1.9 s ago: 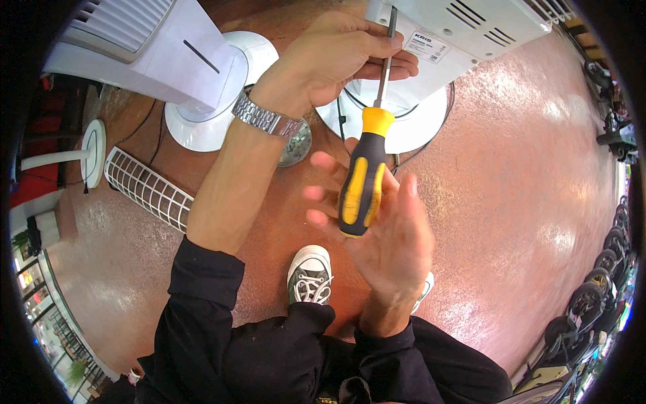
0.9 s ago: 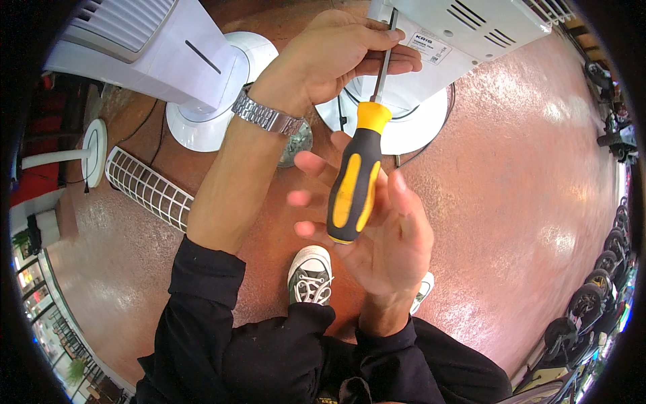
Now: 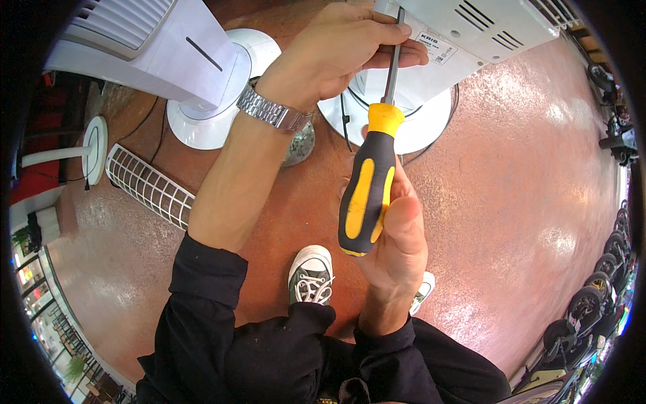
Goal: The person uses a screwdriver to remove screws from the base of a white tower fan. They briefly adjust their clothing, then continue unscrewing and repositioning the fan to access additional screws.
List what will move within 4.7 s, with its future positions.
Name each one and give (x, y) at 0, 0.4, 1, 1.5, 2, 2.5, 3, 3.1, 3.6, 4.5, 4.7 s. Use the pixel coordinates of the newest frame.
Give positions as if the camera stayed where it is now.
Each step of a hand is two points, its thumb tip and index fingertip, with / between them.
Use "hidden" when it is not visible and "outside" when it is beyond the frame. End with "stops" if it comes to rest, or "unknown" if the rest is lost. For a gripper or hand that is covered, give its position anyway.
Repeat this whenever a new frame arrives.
yellow and black screwdriver: (381, 143) (376, 144) (367, 149) (367, 154) (373, 153) (373, 151) (384, 162) (393, 162) (395, 165) (397, 170) (399, 170)
left hand: (404, 28)/(412, 37) (403, 27)/(413, 39) (402, 32)/(407, 21) (411, 25)/(409, 20) (389, 4)/(410, 14) (392, 10)/(408, 14) (391, 6)/(400, 11) (398, 7)/(406, 10) (393, 4)/(403, 3) (394, 9)/(400, 9) (388, 6)/(395, 8)
right hand: (403, 186)/(367, 131) (403, 199)/(368, 133) (370, 185)/(366, 142) (370, 188)/(366, 148) (373, 188)/(372, 145) (386, 184)/(373, 144) (393, 197)/(383, 156) (398, 198)/(386, 156) (406, 201)/(394, 160) stops

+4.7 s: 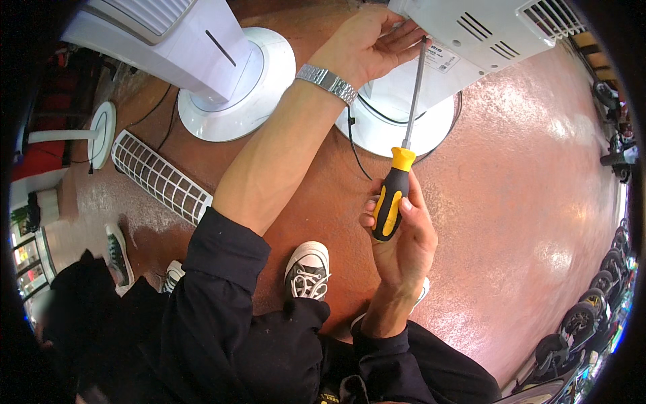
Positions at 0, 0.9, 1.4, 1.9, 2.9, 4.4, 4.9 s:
yellow and black screwdriver: (400, 170) (400, 153) (398, 155) (397, 154) (388, 144) (392, 149) (394, 149)
right hand: (408, 202)/(397, 162) (413, 185)/(400, 147) (411, 187)/(398, 149) (416, 189)/(394, 150) (381, 167)/(395, 141) (393, 171)/(399, 147) (400, 172)/(402, 151)

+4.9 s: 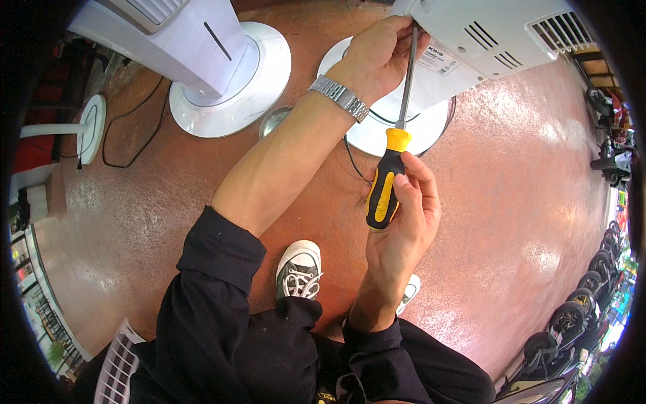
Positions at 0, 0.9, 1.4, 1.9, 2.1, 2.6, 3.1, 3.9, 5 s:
yellow and black screwdriver: (395, 153) (392, 149) (391, 149) (382, 146) (385, 148) (379, 151) (394, 175) (418, 187) hidden
left hand: (408, 17)/(417, 21) (408, 18)/(415, 21) (410, 20)/(417, 23) (408, 18)/(417, 23) (408, 18)/(416, 22) (412, 16)/(418, 21) (407, 17)/(411, 19) (298, 112)/(300, 105) unknown
right hand: (401, 176)/(402, 155) (371, 164)/(397, 150) (370, 172)/(407, 155) (367, 169)/(395, 154) (365, 173)/(398, 159) (358, 176)/(379, 170) (374, 199)/(394, 195) (403, 207)/(424, 201) unknown

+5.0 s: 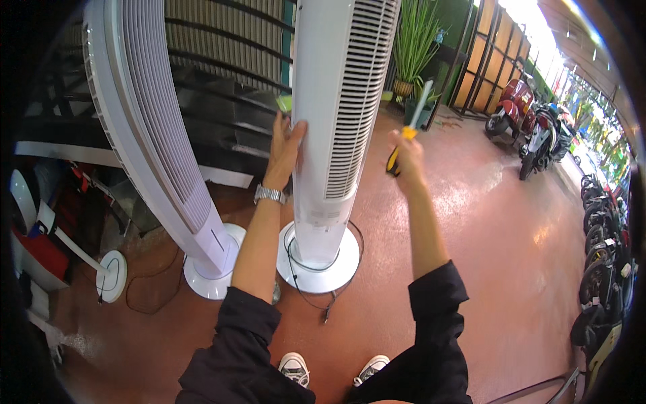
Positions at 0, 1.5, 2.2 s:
yellow and black screwdriver: (407, 138) (372, 160) (386, 273)
white tower fan with rear vents: (336, 126) (330, 161) (328, 149)
left hand: (301, 122)/(279, 113) (285, 140)/(294, 137) (320, 189)/(281, 139)
right hand: (392, 131)/(390, 136) (365, 148)/(362, 156) (382, 279)/(383, 279)

